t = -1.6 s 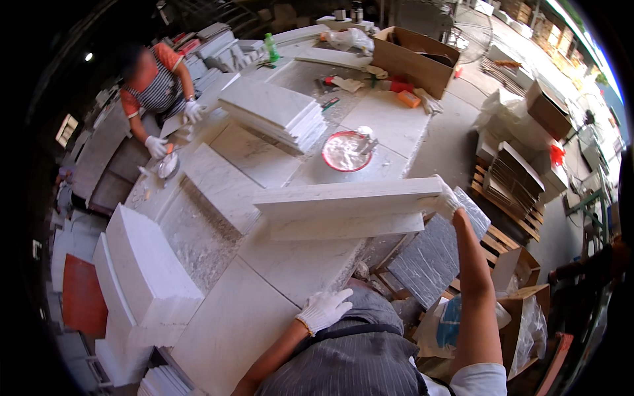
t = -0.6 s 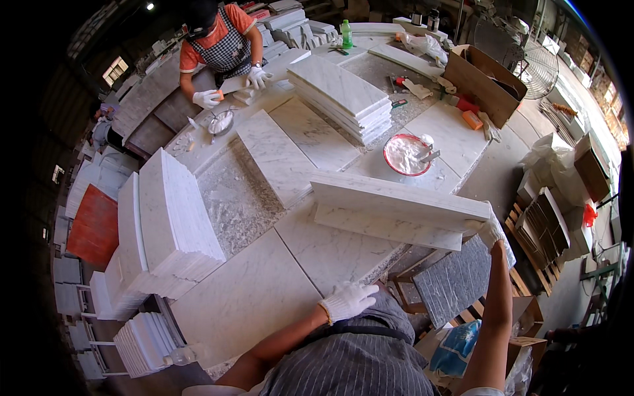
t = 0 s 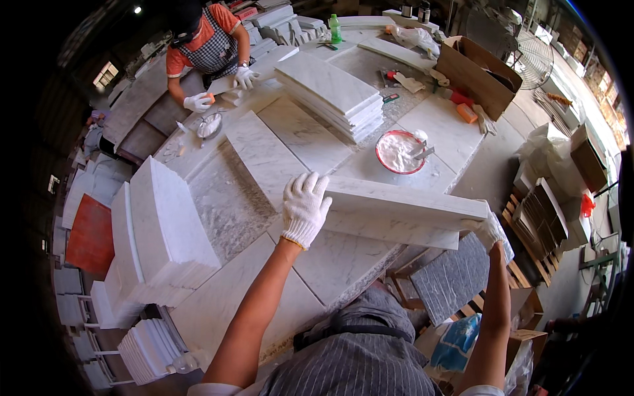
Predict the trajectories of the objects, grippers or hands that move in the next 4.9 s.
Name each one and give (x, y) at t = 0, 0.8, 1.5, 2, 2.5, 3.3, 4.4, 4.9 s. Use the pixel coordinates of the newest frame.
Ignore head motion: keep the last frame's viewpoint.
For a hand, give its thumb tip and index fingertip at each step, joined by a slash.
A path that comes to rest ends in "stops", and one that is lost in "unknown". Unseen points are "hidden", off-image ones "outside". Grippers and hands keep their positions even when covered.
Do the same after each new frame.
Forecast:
left hand: (330, 200)/(326, 177) (379, 243)/(377, 221) (325, 200)/(321, 185) (340, 201)/(336, 190) (365, 204)/(361, 193) (472, 216)/(474, 207) (378, 217)/(385, 188) (317, 218)/(292, 194)

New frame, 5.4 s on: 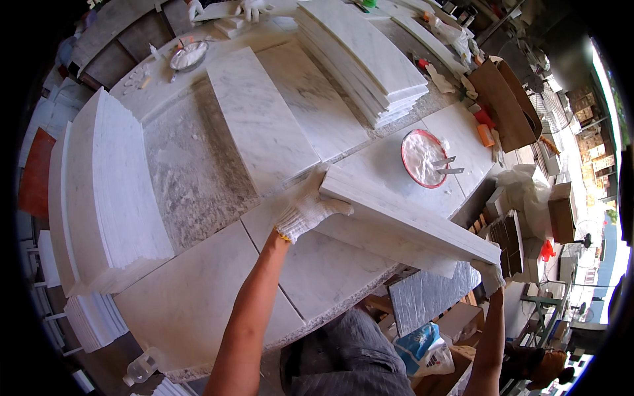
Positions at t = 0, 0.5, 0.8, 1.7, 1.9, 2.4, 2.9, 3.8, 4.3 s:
long white marble slab: (408, 220) (408, 219) (411, 220) (418, 226) (418, 225) (418, 225) (422, 225) (420, 221) (405, 225)
left hand: (351, 210)/(335, 169) (356, 212)/(338, 166) (355, 211)/(337, 169) (353, 209)/(334, 163) (353, 209)/(334, 163) (350, 208)/(324, 167) (340, 206)/(327, 168) (337, 207)/(315, 184) (330, 186)/(304, 193)
right hand: (474, 262)/(480, 247) (473, 263)/(481, 247) (471, 263)/(482, 246) (466, 252)/(476, 237) (465, 252)/(476, 238) (466, 256)/(477, 243) (466, 259)/(476, 243) (463, 254)/(462, 243) (454, 244)/(448, 243)

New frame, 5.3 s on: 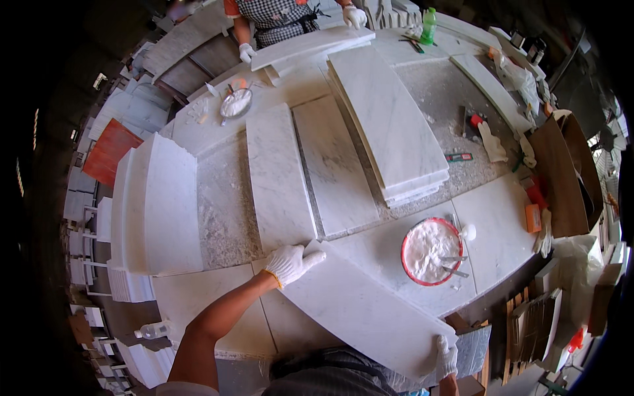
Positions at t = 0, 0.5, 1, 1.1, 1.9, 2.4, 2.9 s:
long white marble slab: (365, 312) (361, 307) (354, 320) (357, 319) (302, 323) (302, 323) hidden
left hand: (323, 256)/(298, 259) (318, 257)/(298, 260) (306, 265)/(300, 249) (313, 279)/(308, 258) (315, 366)/(317, 358) outside/(240, 395) outside/(223, 394)
right hand: (441, 337)/(439, 334) (417, 318)/(419, 318) (431, 323)/(437, 325) (448, 330)/(455, 332) (306, 364)/(314, 355) outside outside

